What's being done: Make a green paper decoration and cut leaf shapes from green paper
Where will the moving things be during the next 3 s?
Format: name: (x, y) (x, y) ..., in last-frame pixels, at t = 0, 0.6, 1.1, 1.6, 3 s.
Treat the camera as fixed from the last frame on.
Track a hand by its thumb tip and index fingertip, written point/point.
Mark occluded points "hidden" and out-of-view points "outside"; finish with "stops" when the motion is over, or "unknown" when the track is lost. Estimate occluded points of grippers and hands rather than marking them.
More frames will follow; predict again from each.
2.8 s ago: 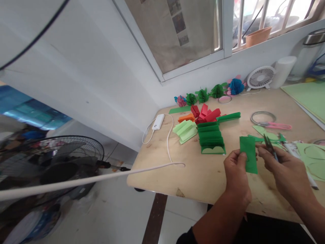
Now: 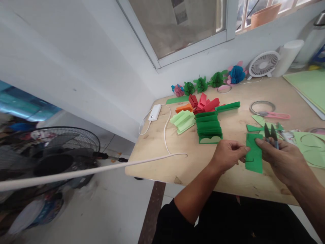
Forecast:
green paper rectangle with drawn outlines: (254, 152) (257, 154) (260, 155) (261, 154) (256, 143)
small thread snips: (271, 138) (274, 139) (277, 138) (278, 137) (276, 146)
left hand: (251, 148)/(249, 155) (255, 147)/(252, 156) (256, 147)/(255, 156) (255, 148)/(256, 155) (258, 156)/(256, 161)
right hand: (254, 141)/(266, 148) (256, 143)/(265, 145) (257, 139)/(265, 143) (257, 138)/(265, 144) (256, 149)/(266, 152)

